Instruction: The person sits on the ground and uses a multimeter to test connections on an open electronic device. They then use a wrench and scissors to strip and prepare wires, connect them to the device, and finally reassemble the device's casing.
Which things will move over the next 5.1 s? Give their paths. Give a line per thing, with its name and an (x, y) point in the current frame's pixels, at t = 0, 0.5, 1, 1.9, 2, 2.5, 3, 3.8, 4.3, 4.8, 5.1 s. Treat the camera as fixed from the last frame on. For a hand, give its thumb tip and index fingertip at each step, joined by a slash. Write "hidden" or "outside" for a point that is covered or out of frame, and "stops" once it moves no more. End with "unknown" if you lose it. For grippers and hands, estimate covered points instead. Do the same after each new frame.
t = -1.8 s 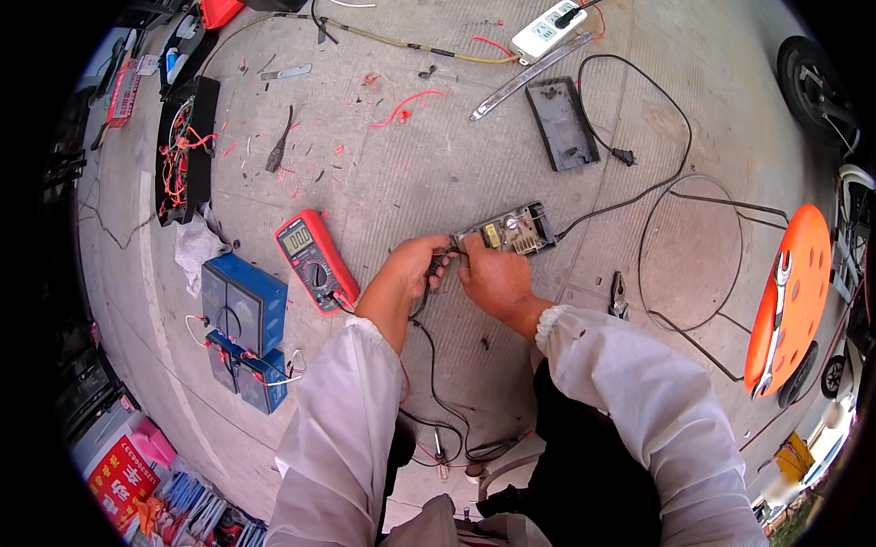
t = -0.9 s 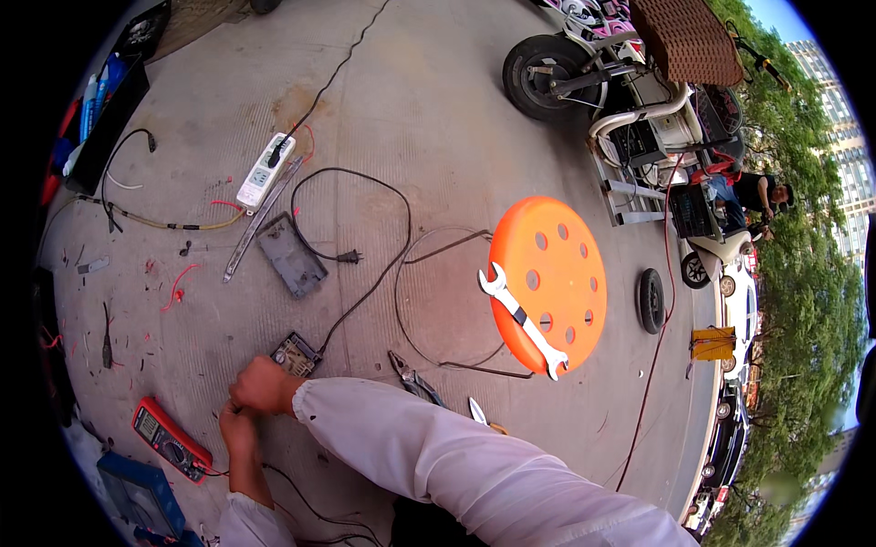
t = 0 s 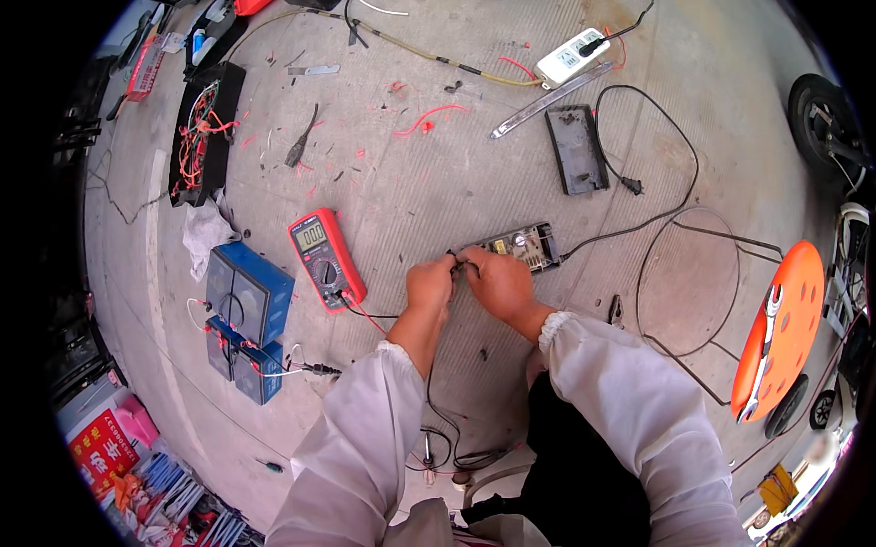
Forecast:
black charger output cable: (430, 383) (431, 373) stops
left hand: (452, 258)/(456, 268) (452, 261)/(449, 255) (456, 262)/(457, 270) (459, 254)/(456, 261) (457, 255)/(456, 260) (456, 267)/(457, 263) (456, 268)/(457, 253) (462, 257)/(461, 272) (450, 263)/(457, 265) (448, 272)/(451, 261) (449, 278)/(449, 261)
right hand: (470, 265)/(467, 258) (471, 266)/(466, 260) (470, 281)/(476, 265) (476, 270)/(479, 268) (479, 266)/(479, 263) (471, 261)/(467, 255) (473, 247)/(473, 237) (472, 274)/(472, 260) stops

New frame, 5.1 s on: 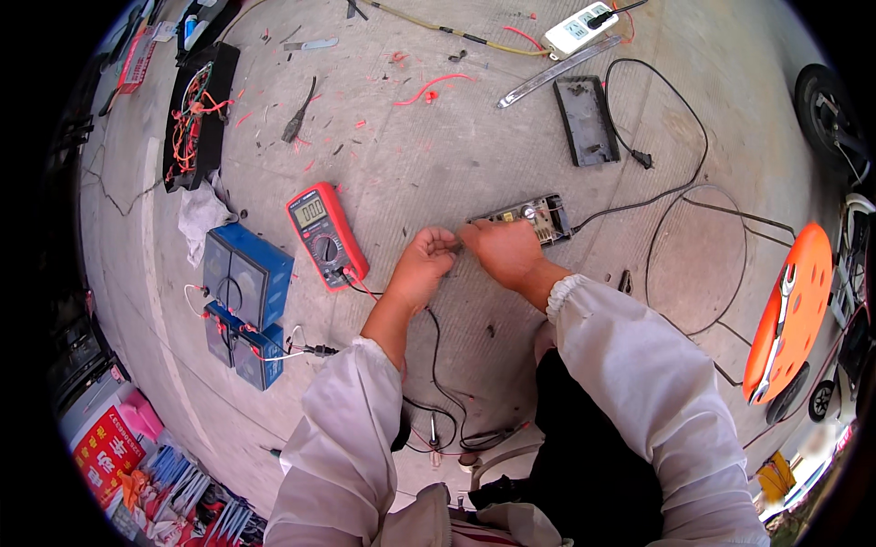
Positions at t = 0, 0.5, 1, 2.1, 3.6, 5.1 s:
black charger output cable: (437, 351) (436, 354) (438, 347) (453, 413) (394, 316) (396, 316)
left hand: (454, 254)/(454, 236) (472, 256)/(477, 247) (473, 236)/(474, 235) (478, 238)/(480, 232) (484, 237)/(481, 232) (479, 242)/(480, 235)
right hand: (479, 245)/(477, 240) (481, 229)/(476, 220) (487, 231)/(496, 229) (486, 231)/(496, 228) (495, 239)/(480, 227) (487, 231)/(494, 229)

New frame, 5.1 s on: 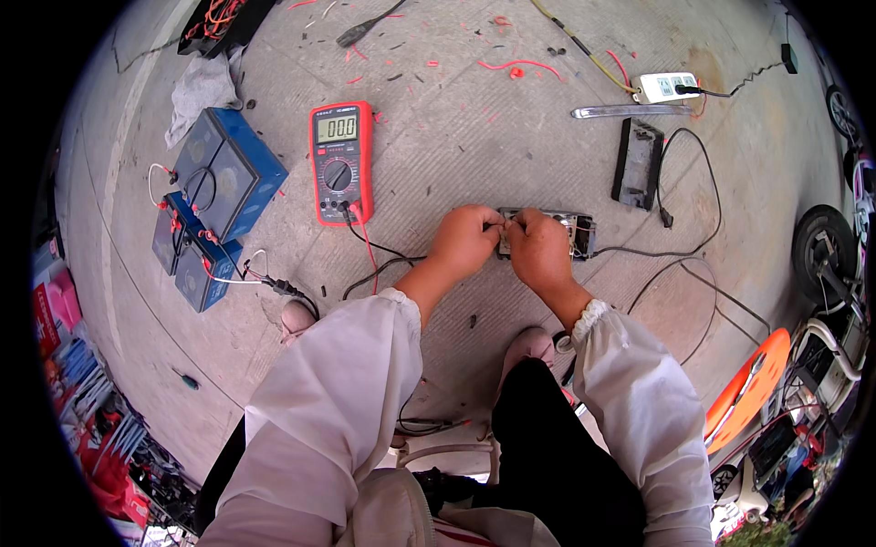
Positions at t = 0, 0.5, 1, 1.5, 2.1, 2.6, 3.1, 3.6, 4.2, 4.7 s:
silver open-ended wrench: (740, 398) (740, 398) (740, 398) (740, 398) (740, 398) (740, 398) (740, 398) (740, 398) (734, 401) (732, 455)
strip of black electrical tape: hidden hidden hidden (738, 398) (738, 398) (738, 398) (738, 398) (738, 398) (738, 398) (744, 430)
black charger output cable: (376, 273) (376, 271) (378, 273) (409, 332) (412, 331) stops
left hand: (497, 231)/(499, 224) (495, 225)/(492, 220) (493, 226)/(495, 223) (484, 220)/(486, 212) (482, 225)/(483, 211) (495, 217)/(484, 212) (433, 178)/(421, 157) outside/(188, 509) unknown
right hand: (512, 223)/(517, 224) (520, 237)/(513, 221) (506, 222)/(514, 226) (501, 222)/(506, 217) (503, 231)/(502, 218) (551, 234)/(554, 220) (590, 317)/(593, 303) (617, 445)/(619, 435) (710, 409)/(721, 407) (715, 451)/(710, 446)

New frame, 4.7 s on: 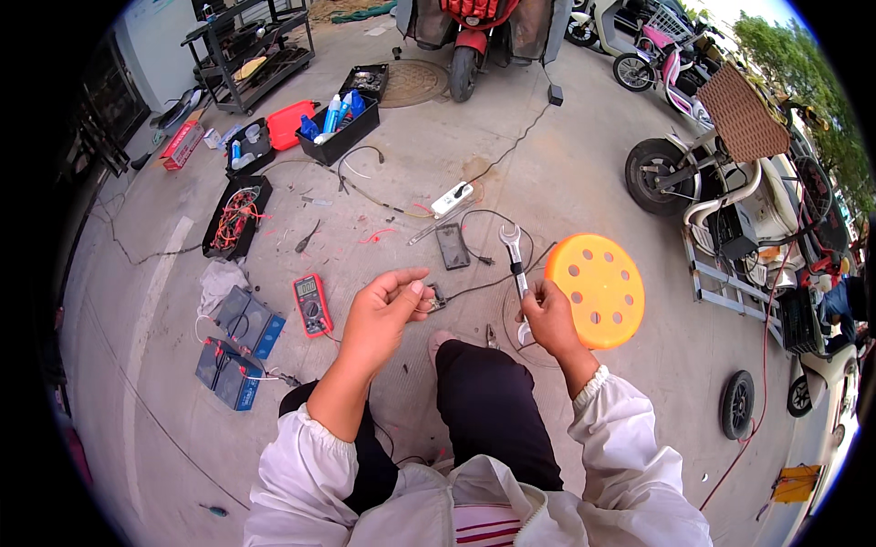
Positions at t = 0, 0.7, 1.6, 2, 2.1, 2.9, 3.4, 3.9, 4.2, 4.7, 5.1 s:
silver open-ended wrench: (520, 280) (391, 270) (395, 285) (407, 286) (399, 293) (428, 277) (431, 285) (559, 292) (592, 300) (575, 289) (568, 291)
strip of black electrical tape: (516, 268) (389, 267) (382, 280) (381, 278) (371, 283) (385, 280) (377, 285) (517, 280) (570, 282) (553, 283) (553, 287)
left hand: (415, 280)/(424, 274) (377, 270)/(386, 263) (361, 282)/(367, 285) (352, 282)/(353, 286) (349, 283)/(349, 288) (345, 289)/(344, 294) (325, 287)/(324, 296) (471, 277)/(468, 282) (542, 276)/(540, 280) (530, 288)/(527, 292) (529, 294)/(526, 299)
right hand: (522, 293)/(526, 298) (406, 300)/(419, 292) (395, 301)/(383, 310) (408, 297)/(396, 314) (404, 298)/(395, 311) (433, 287)/(416, 296) (434, 293)/(414, 304) (555, 296)/(550, 295) (588, 297)/(584, 301) (573, 299)/(583, 293) (503, 370)/(509, 364)

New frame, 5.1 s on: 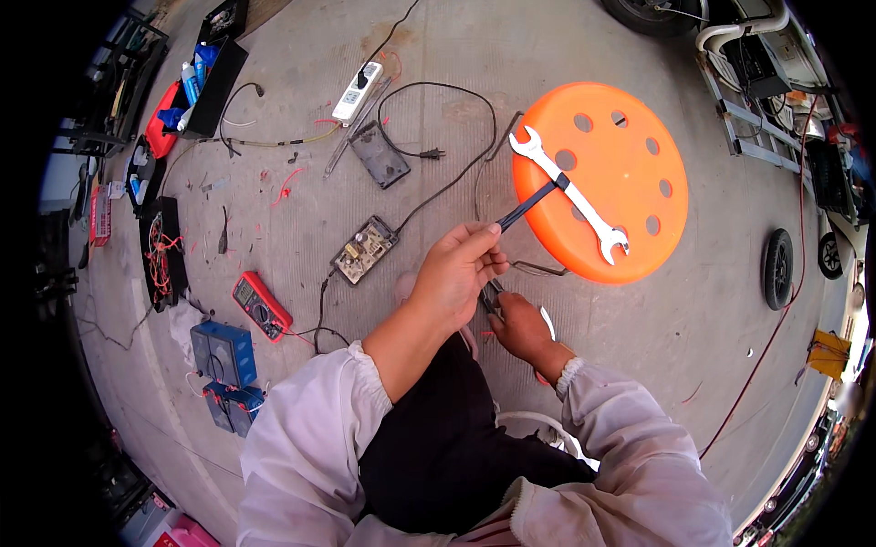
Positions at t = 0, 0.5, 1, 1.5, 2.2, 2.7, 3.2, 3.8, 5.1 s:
red and yellow handled scissors: (549, 335) (553, 347) (552, 348) (580, 287) (593, 232) (596, 227) (599, 231) (643, 196) (633, 201)
strip of black electrical tape: (528, 204) (526, 203) (524, 208) (514, 205) (503, 218) (501, 216) (495, 213) (412, 243) (260, 313)
left hand: (491, 224)/(489, 233) (481, 223)/(482, 229) (488, 229)/(490, 236) (482, 217)/(483, 219) (473, 237)/(477, 239) (473, 230)/(474, 235) (480, 217)/(476, 219) (396, 240)/(402, 243) (243, 327)/(243, 330)
right hand: (495, 312)/(501, 301) (540, 355)/(555, 347) (557, 365)/(567, 358) (603, 275)/(582, 338) (597, 208)/(618, 276) (591, 224)/(622, 272) (589, 243)/(618, 270) (644, 222)/(663, 201) (278, 295)/(267, 286)

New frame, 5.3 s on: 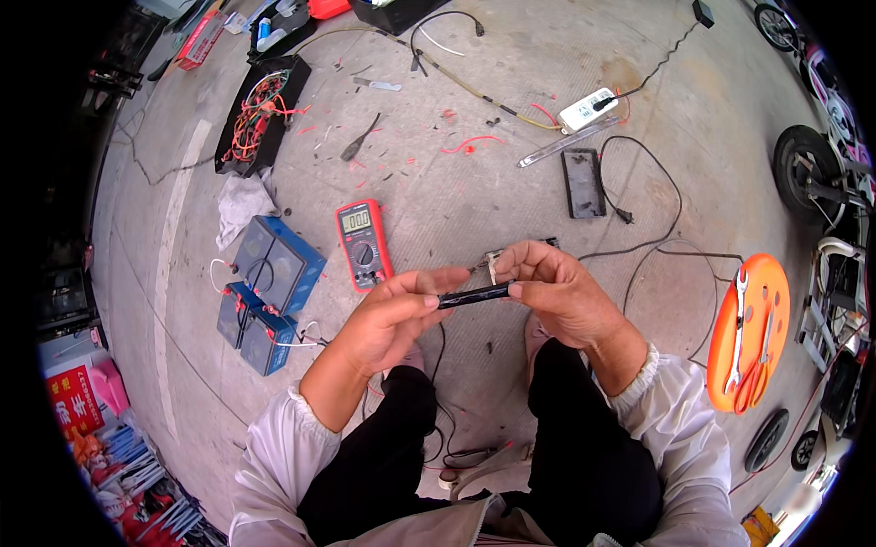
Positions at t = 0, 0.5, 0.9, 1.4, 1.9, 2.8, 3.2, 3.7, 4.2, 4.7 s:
strip of black electrical tape: (474, 295) (497, 321) (494, 321) (484, 282) (499, 264) (485, 288) stops
left hand: (432, 297)/(432, 304) (470, 321)/(477, 269) (487, 330)/(494, 298) (484, 290)/(481, 273) (476, 266)/(483, 260) (474, 271)/(472, 266) (473, 272)/(472, 266) (475, 271)/(474, 266) (476, 265)/(475, 273) (481, 261)/(481, 266)
right hand: (511, 290)/(498, 267) (512, 326)/(488, 296) (510, 324)/(483, 288) (489, 292)/(484, 281) (508, 256)/(503, 260) (487, 278)/(487, 287) stops

